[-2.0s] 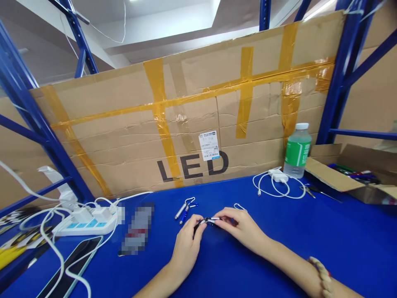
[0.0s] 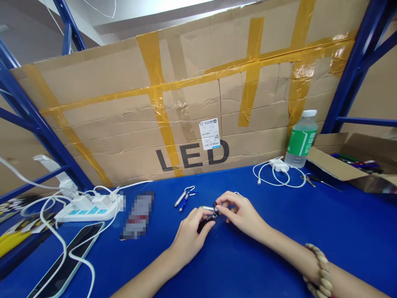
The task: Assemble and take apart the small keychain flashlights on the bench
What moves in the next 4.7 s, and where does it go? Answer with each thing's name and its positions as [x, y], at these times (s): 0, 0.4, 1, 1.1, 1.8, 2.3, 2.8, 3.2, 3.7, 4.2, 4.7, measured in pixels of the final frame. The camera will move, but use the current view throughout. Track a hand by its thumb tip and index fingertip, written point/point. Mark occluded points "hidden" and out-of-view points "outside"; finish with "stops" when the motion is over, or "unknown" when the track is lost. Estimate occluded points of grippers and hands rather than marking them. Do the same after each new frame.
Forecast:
black keychain flashlight: [207, 219] [203, 213] [199, 220] [200, 220] [201, 223] [201, 224] [202, 224] [205, 218] [205, 220] stops
black carabiner clip: [216, 206] [214, 210] [216, 212] [216, 212] [215, 217] [215, 217] [215, 215] [216, 204] stops
left hand: [211, 220]/[213, 216] [207, 213]/[209, 218] [208, 213]/[209, 218] [209, 214]/[210, 218] [210, 217]/[212, 220] [210, 218]/[214, 223] [211, 219]/[214, 226] [210, 217]/[214, 214] [211, 220]/[216, 216] stops
right hand: [215, 206]/[215, 207] [221, 214]/[218, 213] [214, 218]/[214, 213] [214, 217]/[211, 211] [215, 224]/[214, 228] [215, 224]/[209, 218] [215, 222]/[210, 219] [218, 209]/[214, 207] [220, 209]/[212, 202] stops

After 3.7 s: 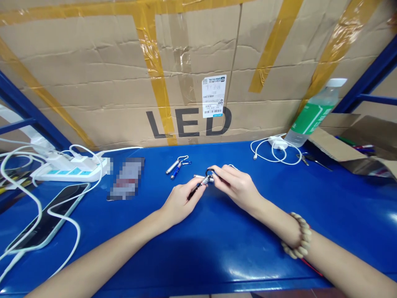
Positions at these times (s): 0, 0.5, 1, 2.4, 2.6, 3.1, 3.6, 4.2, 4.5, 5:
black keychain flashlight: [197, 187] [196, 187] [198, 188] [199, 188] [201, 188] [202, 186] [201, 187] [200, 179] stops
black carabiner clip: [209, 172] [209, 171] [208, 172] hidden hidden hidden hidden hidden [233, 169] [233, 169]
left hand: [204, 187]/[208, 184] [203, 187]/[207, 182] [204, 189]/[209, 183] [203, 188]/[206, 186] [203, 189]/[206, 192] [203, 187]/[207, 192] [202, 188]/[208, 185] [195, 186]/[206, 186] [190, 181]/[198, 179] [188, 178]/[189, 173]
right hand: [215, 177]/[207, 171] [214, 176]/[207, 173] [215, 178]/[207, 171] [209, 177]/[208, 182] [208, 182]/[209, 184] [210, 178]/[210, 181] [215, 181]/[215, 182] [213, 180]/[210, 180] [209, 195]/[204, 191] [216, 185]/[206, 184]

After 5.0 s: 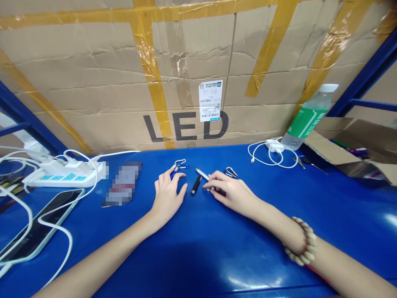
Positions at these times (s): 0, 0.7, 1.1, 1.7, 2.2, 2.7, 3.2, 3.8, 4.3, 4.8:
blue keychain flashlight: [174, 173] [185, 179] [186, 185] [181, 179] [187, 187] [187, 188] [187, 187] [196, 190] [195, 190] [197, 192]
silver keychain flashlight: [202, 174] hidden hidden [216, 182] [211, 181] [209, 179] stops
blue carabiner clip: [183, 167] [196, 176] [199, 178] [188, 173] [191, 183] [192, 190] [196, 190] [202, 189] [204, 190] [203, 194]
left hand: [186, 183]/[186, 178] [181, 184]/[188, 175] [189, 185]/[187, 185] [186, 178]/[187, 172] [196, 188]/[192, 190] [188, 187]/[192, 190] [195, 185]/[194, 187] [200, 190]/[204, 193] [200, 189]/[200, 194] [198, 188]/[193, 200]
right hand: [214, 190]/[204, 189] [207, 203]/[197, 192] [205, 210]/[192, 199] [210, 189]/[209, 178] [217, 182]/[211, 179] [219, 183]/[217, 177] [208, 194]/[205, 189] [204, 198]/[200, 188] [205, 196]/[196, 182] [205, 199]/[199, 193]

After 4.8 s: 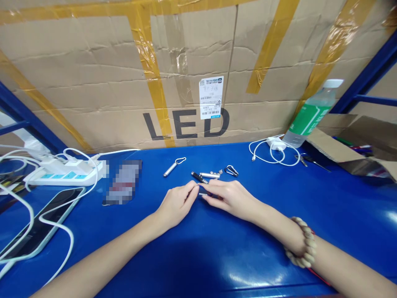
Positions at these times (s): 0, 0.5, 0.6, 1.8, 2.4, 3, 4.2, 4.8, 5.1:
blue carabiner clip: [203, 192] [207, 195] [206, 194] [206, 178] [205, 177] [204, 178] [223, 167] [225, 168] hidden
left hand: [198, 187]/[193, 198] [199, 191]/[195, 201] [200, 191]/[195, 201] [200, 192]/[200, 198] [200, 192]/[199, 197] [201, 192]/[199, 198] [203, 195]/[203, 191] [203, 195]/[204, 190] [201, 193]/[203, 189]
right hand: [205, 197]/[199, 192] [206, 200]/[205, 199] [206, 197]/[206, 199] [211, 182]/[203, 176] [209, 183]/[202, 182] [210, 182]/[201, 176] [229, 167]/[223, 159] [222, 167]/[221, 172] [203, 183]/[203, 187]

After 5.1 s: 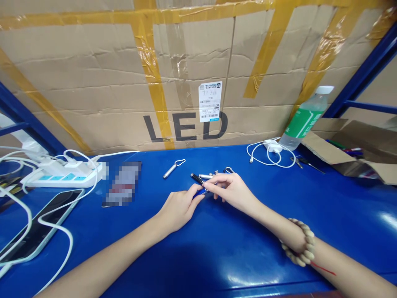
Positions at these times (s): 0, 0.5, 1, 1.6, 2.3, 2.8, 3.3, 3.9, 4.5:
blue keychain flashlight: [200, 193] [199, 190] [196, 188] [195, 191] [195, 186] [196, 191] stops
silver keychain flashlight: [169, 171] [169, 171] [169, 171] [169, 171] [169, 171] [171, 173] [173, 175] [205, 192] [199, 185]
left hand: [201, 194]/[203, 191] [200, 192]/[202, 187] [201, 190]/[202, 184] [198, 192]/[202, 192] [194, 189]/[201, 191] [180, 179]/[187, 177] [174, 176]/[179, 179] [206, 186]/[192, 188] [207, 184]/[201, 171]
right hand: [203, 184]/[203, 188] [203, 183]/[202, 188] [210, 177]/[207, 179] [210, 184]/[207, 186] [218, 177]/[216, 180] [225, 174]/[224, 177] [224, 174]/[220, 174] [203, 194]/[201, 187] [212, 176]/[208, 181]

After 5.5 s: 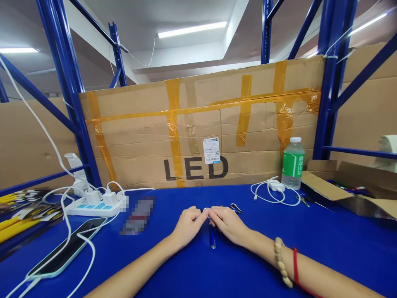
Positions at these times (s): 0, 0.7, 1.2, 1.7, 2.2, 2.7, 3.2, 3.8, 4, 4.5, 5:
silver keychain flashlight: [204, 213] [189, 208] [197, 211] [201, 213] [200, 220] [203, 220] [204, 215] [205, 216] [194, 211] [206, 212] [209, 215]
silver carabiner clip: hidden [196, 206] [202, 210] [207, 213] [206, 217] [208, 211] [209, 205] [225, 192] [235, 197] hidden hidden
left hand: [208, 209]/[198, 227] [196, 197]/[194, 210] [201, 198]/[200, 213] [204, 204]/[201, 223] [204, 206]/[197, 227] [206, 209]/[198, 231] [206, 201]/[204, 222] [207, 202]/[206, 222] [196, 196]/[198, 211] [213, 210]/[212, 214] [216, 213]/[214, 222]
right hand: [207, 208]/[212, 226] [213, 227]/[206, 224] [205, 215]/[200, 209] [208, 216]/[204, 212] [207, 223]/[203, 221] [206, 224]/[207, 229] [212, 208]/[209, 207] [227, 196]/[224, 193] [235, 198]/[233, 198] [211, 200]/[209, 206] [209, 205]/[207, 208]

